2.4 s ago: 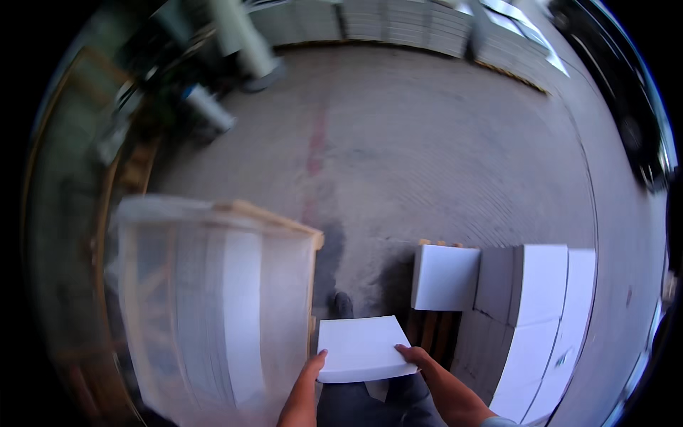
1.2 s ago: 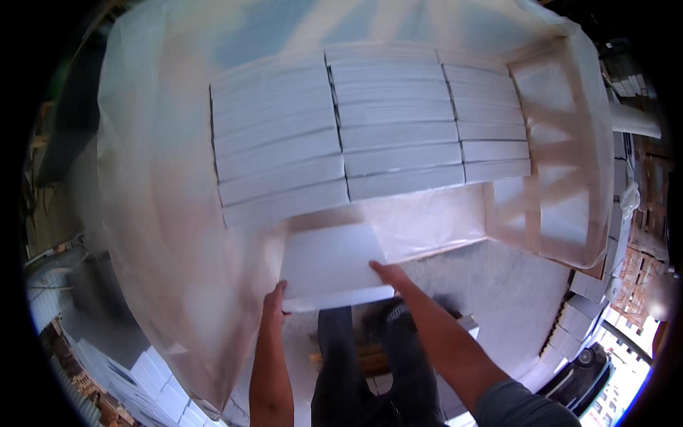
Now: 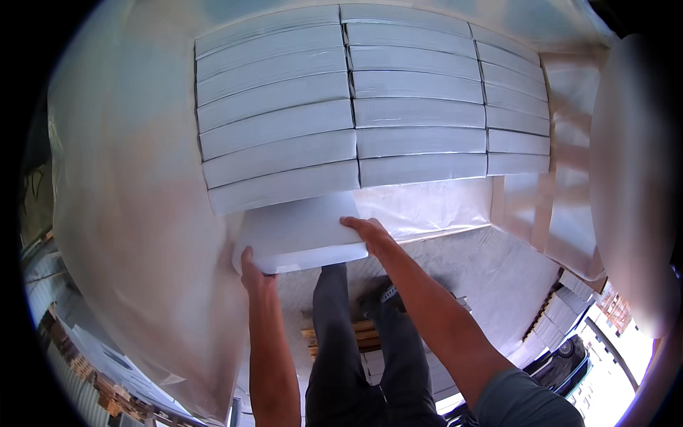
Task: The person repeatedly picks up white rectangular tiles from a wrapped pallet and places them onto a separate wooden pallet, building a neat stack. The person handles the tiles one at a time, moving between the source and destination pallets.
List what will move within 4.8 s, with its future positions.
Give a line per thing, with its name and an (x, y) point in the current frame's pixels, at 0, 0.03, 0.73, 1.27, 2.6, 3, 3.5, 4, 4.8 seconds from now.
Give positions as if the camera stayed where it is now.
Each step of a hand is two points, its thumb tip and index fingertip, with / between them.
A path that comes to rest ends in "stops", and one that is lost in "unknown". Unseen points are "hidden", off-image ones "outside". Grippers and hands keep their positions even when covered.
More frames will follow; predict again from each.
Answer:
flat white square box: (301, 235) (301, 234) (291, 221) (293, 204) stops
left hand: (247, 247)/(253, 245) (247, 246)/(252, 244) (214, 228)/(232, 219) (279, 263)/(273, 263) (441, 289)/(429, 275) (489, 314)/(481, 299) (495, 308)/(490, 303) (472, 315)/(475, 305) (451, 308)/(451, 297)
right hand: (344, 214)/(347, 225) (344, 217)/(348, 227) (372, 195)/(345, 211) (395, 310)/(390, 319) (359, 397)/(355, 396) (377, 374)/(371, 369) (409, 386)/(402, 379) (417, 345)/(412, 338) (413, 338)/(404, 327)

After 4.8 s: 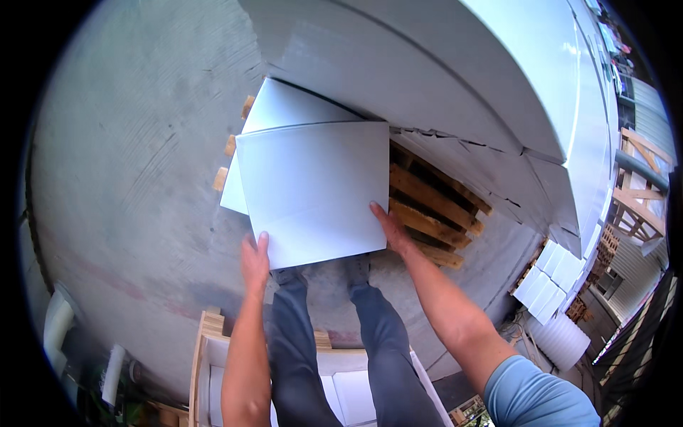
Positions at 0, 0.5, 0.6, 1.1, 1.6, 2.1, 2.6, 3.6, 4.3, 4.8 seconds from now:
flat white square box: (317, 192) (330, 227) (331, 247) (358, 351) (350, 364) (319, 381) (317, 385) (314, 400) stops
left hand: (264, 234)/(257, 237) (277, 259)/(275, 271) (278, 275)/(280, 288) (328, 370)/(338, 364) (358, 382)/(374, 370) (352, 389)/(360, 375) (352, 393)/(354, 381) (359, 387)/(364, 380) (289, 366)/(293, 356) (224, 222)/(237, 224)
right hand: (373, 205)/(367, 214) (390, 230)/(393, 237) (394, 245)/(401, 252) (389, 340)/(412, 324) (332, 371)/(351, 350) (293, 394)/(289, 379) (283, 397)/(286, 383) (328, 376)/(346, 372) (408, 305)/(413, 302) (360, 243)/(362, 252)

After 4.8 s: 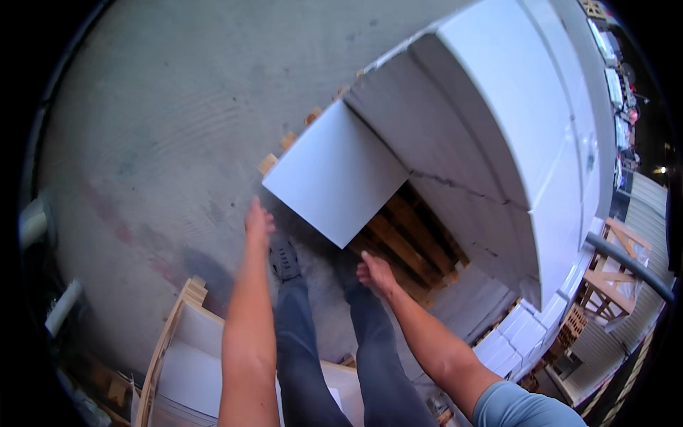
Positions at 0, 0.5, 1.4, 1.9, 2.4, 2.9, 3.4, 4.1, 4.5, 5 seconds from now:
flat white square box: (335, 174) (333, 172) (349, 220) (336, 341) (259, 369) (219, 358) (206, 355) (199, 378) (196, 371) (196, 371)
left hand: (256, 198)/(261, 206) (260, 176)/(271, 179) (308, 215)/(305, 223) (309, 376)/(322, 368) (271, 405)/(278, 393) (248, 391)/(254, 378) (238, 390)/(239, 375) (235, 414)/(231, 405) (321, 385)/(327, 377) (330, 421)/(335, 415)
right hand: (365, 253)/(361, 263) (352, 220)/(352, 226) (407, 232)/(396, 241) (368, 320)/(392, 311) (241, 360)/(260, 347) (187, 357)/(193, 343) (170, 358)/(171, 343) (173, 388)/(175, 381) (228, 349)/(229, 347) (284, 375)/(294, 370)

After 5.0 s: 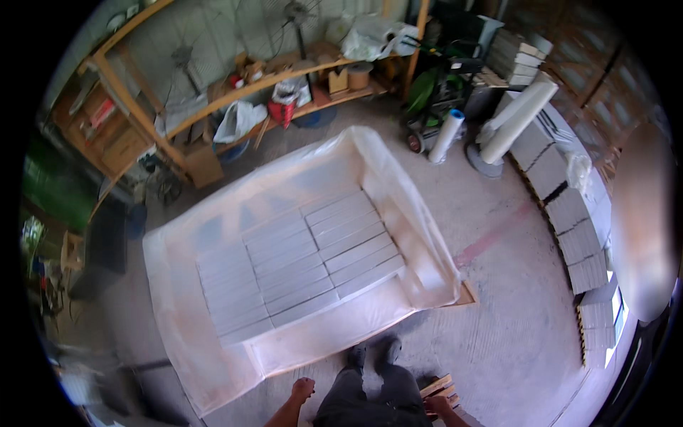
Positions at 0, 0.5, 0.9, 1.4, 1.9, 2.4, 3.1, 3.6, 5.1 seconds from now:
left hand: (314, 380)/(316, 384) (338, 352)/(336, 351) (387, 357)/(386, 352) (407, 351)/(403, 347) (401, 369)/(395, 364) (387, 397)/(381, 390) (393, 418)/(389, 411) (392, 426)/(390, 421) outside
right hand: (429, 398)/(426, 401) (419, 423)/(413, 425) outside outside outside outside outside outside outside

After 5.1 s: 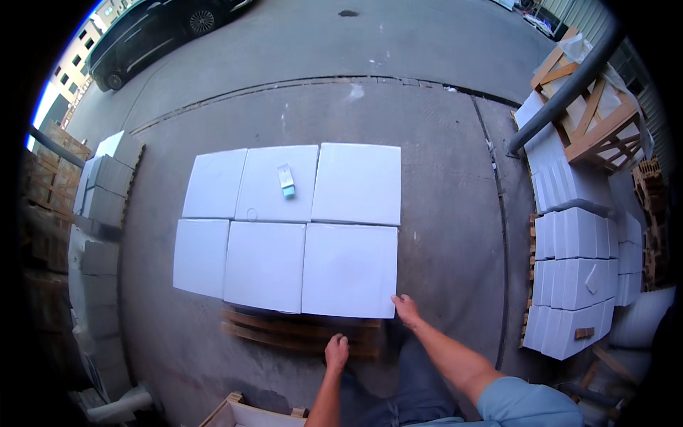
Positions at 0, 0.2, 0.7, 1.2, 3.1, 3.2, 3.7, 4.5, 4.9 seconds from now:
flat white square box: (350, 270) (350, 270) (352, 270) (351, 280) (319, 425) outside outside (326, 421) (337, 416)
left hand: (349, 338)/(347, 335) (353, 327)/(352, 324) (324, 372)/(329, 372) (347, 324)/(353, 324) outside outside outside outside/(355, 425) outside/(364, 418)
right hand: (399, 297)/(404, 300) (393, 301)/(403, 303) (392, 300)/(405, 304) (400, 270)/(413, 260) (302, 403)/(317, 392) (294, 409)/(308, 396) outside outside/(296, 417) outside/(311, 418)

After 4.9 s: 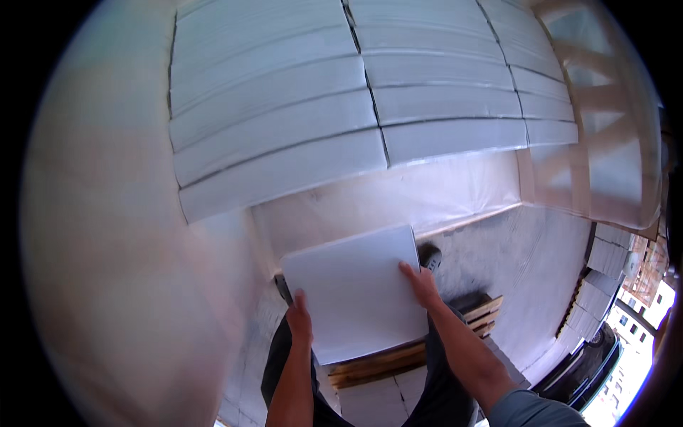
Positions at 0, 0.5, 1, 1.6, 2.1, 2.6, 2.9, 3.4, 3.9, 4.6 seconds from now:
flat white square box: (356, 294) (338, 263) (336, 242) (381, 313) (443, 291) (460, 279) (482, 236) (479, 216) (478, 208) (429, 249)
left hand: (297, 292)/(303, 294) (277, 260)/(285, 264) (266, 234)/(276, 244) (312, 311)/(317, 313) (366, 309)/(374, 299) (408, 292)/(409, 293) (436, 236)/(430, 244) (438, 213)/(430, 223) (438, 192)/(431, 210) (375, 268)/(384, 274)
right hand: (402, 265)/(405, 272) (390, 229)/(396, 242) (382, 205)/(386, 224) (435, 280)/(437, 293) (496, 257)/(491, 267) (497, 245)/(492, 256) (518, 208)/(510, 223) (511, 186)/(507, 201) (510, 171)/(502, 190) (464, 218)/(465, 229)

